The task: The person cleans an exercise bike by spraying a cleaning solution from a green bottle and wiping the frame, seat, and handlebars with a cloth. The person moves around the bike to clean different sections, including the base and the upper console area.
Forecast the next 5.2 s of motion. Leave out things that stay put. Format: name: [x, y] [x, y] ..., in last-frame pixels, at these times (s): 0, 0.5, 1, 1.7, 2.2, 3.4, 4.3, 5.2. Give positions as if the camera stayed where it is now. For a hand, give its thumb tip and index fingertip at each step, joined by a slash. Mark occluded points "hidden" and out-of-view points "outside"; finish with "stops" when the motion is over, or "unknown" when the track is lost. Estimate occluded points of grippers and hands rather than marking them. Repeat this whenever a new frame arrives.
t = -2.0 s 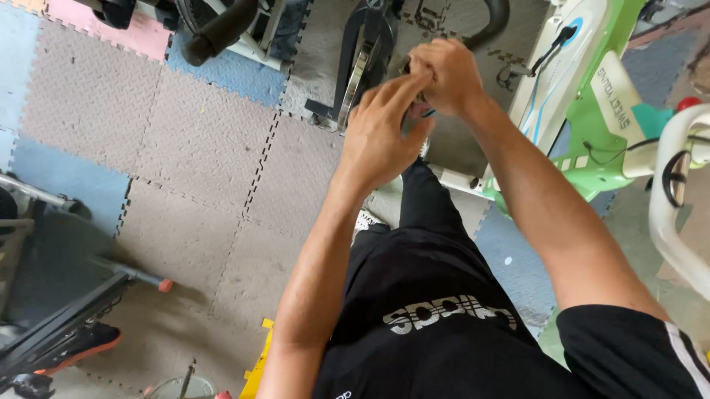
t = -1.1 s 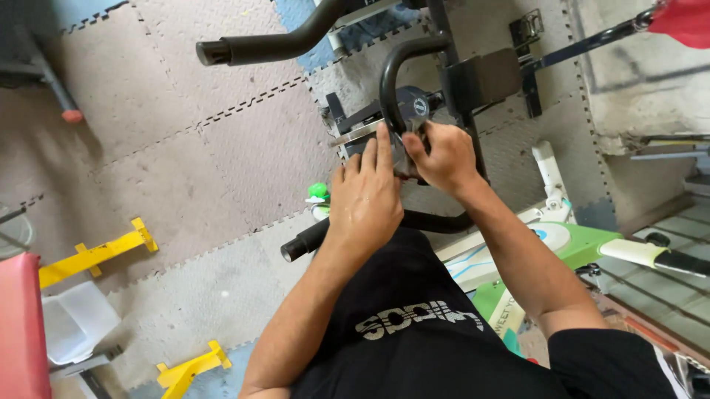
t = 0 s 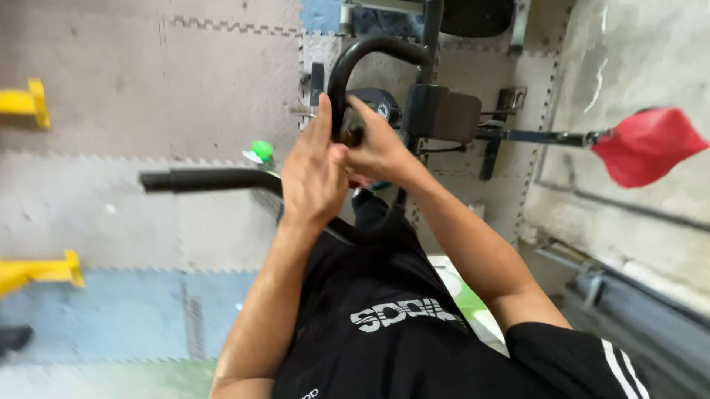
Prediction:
maroon cleaning cloth: [353, 133] [396, 165] [411, 194] [415, 182] [423, 196] [347, 131] [334, 120] [320, 120]
left hand: [345, 144]/[320, 95] [378, 169]/[323, 114] [383, 192]/[340, 135] [422, 226]/[359, 216] [395, 268]/[380, 259] [356, 189]/[347, 185] [330, 169]/[322, 168] [325, 165]/[320, 163]
right hand: [332, 161]/[343, 108] [388, 172]/[384, 139] [424, 185]/[405, 195] [421, 161]/[408, 169] [424, 195]/[412, 182] [353, 130]/[345, 122] [339, 131]/[330, 127] [313, 135]/[310, 131]

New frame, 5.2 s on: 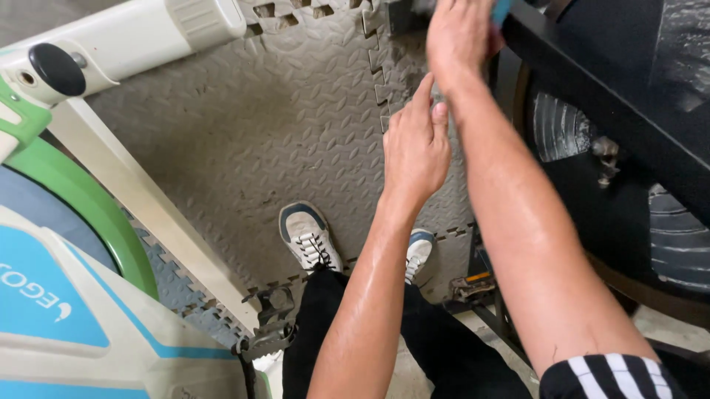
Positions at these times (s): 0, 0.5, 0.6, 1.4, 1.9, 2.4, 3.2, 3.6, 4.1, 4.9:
maroon cleaning cloth: [495, 22] [422, 20] outside outside outside [489, 188] [480, 129] [485, 137] [488, 142] [480, 184]
green spray bottle: hidden hidden hidden hidden outside [481, 248] [471, 307] [458, 206] [454, 212] [466, 251]
left hand: [440, 105]/[427, 76] [414, 92]/[402, 64] [410, 83]/[397, 55] outside [440, 6]/outside [465, 198]/[442, 115] [467, 230]/[452, 196] [468, 180]/[460, 151] [466, 193]/[462, 159] [470, 221]/[465, 191]
right hand: [447, 12]/outside [430, 39]/[434, 2] [439, 13]/outside unknown

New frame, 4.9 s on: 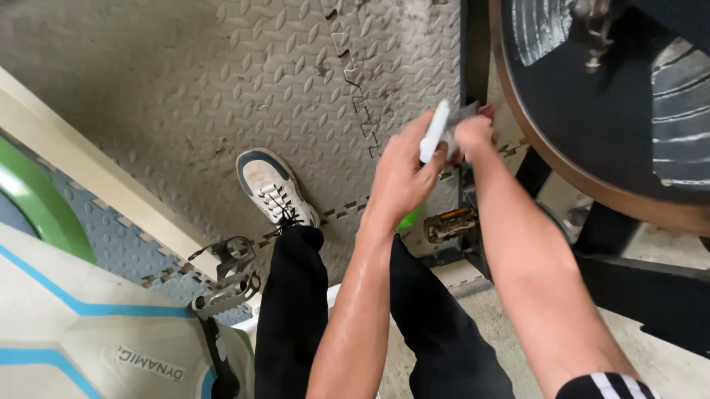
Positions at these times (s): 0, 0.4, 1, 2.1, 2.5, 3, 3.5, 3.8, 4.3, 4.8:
maroon cleaning cloth: [468, 120] [456, 72] [454, 222] [483, 213] [612, 347] outside outside [654, 321] outside [612, 272]
green spray bottle: [422, 177] [424, 190] [413, 317] [424, 362] outside outside outside outside outside outside
left hand: [439, 149]/[431, 110] [440, 173]/[426, 133] [434, 299]/[428, 259] [449, 349]/[443, 302] outside/[552, 390] outside outside outside outside outside
right hand: [462, 118]/[481, 105] [465, 81]/[468, 63] [444, 228]/[451, 208] [476, 224]/[486, 200] [567, 364]/[544, 338] outside outside [607, 337]/[613, 313] [706, 355]/outside [588, 308]/[605, 282]

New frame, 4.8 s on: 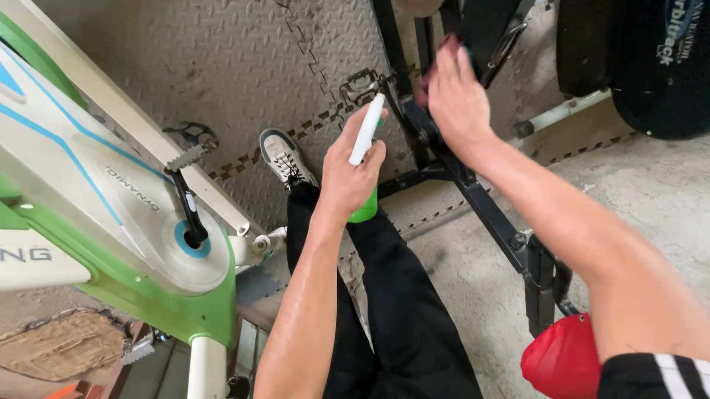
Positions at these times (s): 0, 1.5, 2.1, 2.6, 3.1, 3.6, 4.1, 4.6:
maroon cleaning cloth: [446, 61] [425, 75] [436, 86] [399, 102] [569, 175] outside outside [604, 357]
green spray bottle: [364, 172] [360, 123] [371, 150] [412, 213] [478, 325] outside outside hidden
left hand: [380, 146]/[378, 107] [368, 127]/[361, 96] [379, 152]/[375, 123] [424, 200]/[421, 164] [503, 298]/[525, 245] outside outside outside
right hand: [442, 99]/[447, 73] [423, 104]/[421, 82] [418, 117]/[425, 99] [427, 113]/[415, 95] [610, 201]/[597, 175] outside outside [584, 389]/[590, 367]

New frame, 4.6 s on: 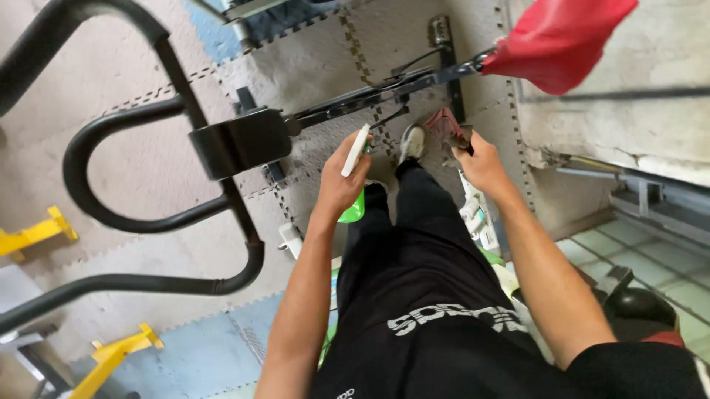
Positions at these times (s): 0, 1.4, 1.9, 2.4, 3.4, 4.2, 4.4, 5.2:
maroon cleaning cloth: [448, 131] [445, 123] [435, 73] [442, 69] [435, 62] [426, 90] [396, 85] [451, 91]
green spray bottle: [353, 183] [415, 134] [419, 120] [423, 121] [430, 115] [421, 116] [421, 118] [432, 122]
left hand: [366, 157]/[366, 133] [427, 129]/[436, 112] [424, 116]/[433, 99] [429, 114]/[434, 102] [436, 107]/[438, 97] [424, 107]/[429, 96] [425, 109]/[429, 100] [436, 115]/[442, 107]
right hand: [455, 147]/[456, 134] [455, 129]/[444, 118] [440, 84]/[435, 73] [439, 73]/[440, 71] [435, 65]/[430, 68] [412, 88]/[422, 79] [390, 90]/[396, 81] [451, 101]/[456, 90]

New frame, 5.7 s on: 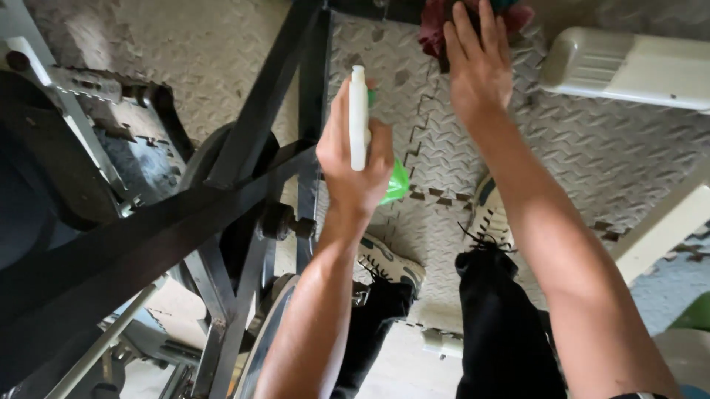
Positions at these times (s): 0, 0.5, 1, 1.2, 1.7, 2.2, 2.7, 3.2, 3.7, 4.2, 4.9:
maroon cleaning cloth: [466, 27] [464, 35] [640, 108] [686, 70] outside outside outside [684, 53] [702, 50] outside outside
green spray bottle: [375, 155] [384, 222] [516, 279] [541, 273] [615, 209] [597, 211] [585, 216] [593, 207] [596, 206] [671, 237] [684, 260]
left hand: [371, 119]/[360, 79] [377, 185]/[376, 146] [535, 249]/[541, 195] [562, 245]/[569, 203] [647, 182]/[659, 138] [618, 190]/[634, 143] [606, 200]/[617, 150] [610, 204]/[617, 153] [611, 205]/[622, 153] [700, 229]/outside [701, 261]/outside
right hand: [467, 56]/[451, 24] [465, 60]/[445, 29] [639, 140]/[655, 102] [684, 122]/outside [668, 35]/[696, 36] [685, 43]/outside [655, 68]/outside [635, 65]/[651, 59] [637, 56]/[678, 28] outside outside

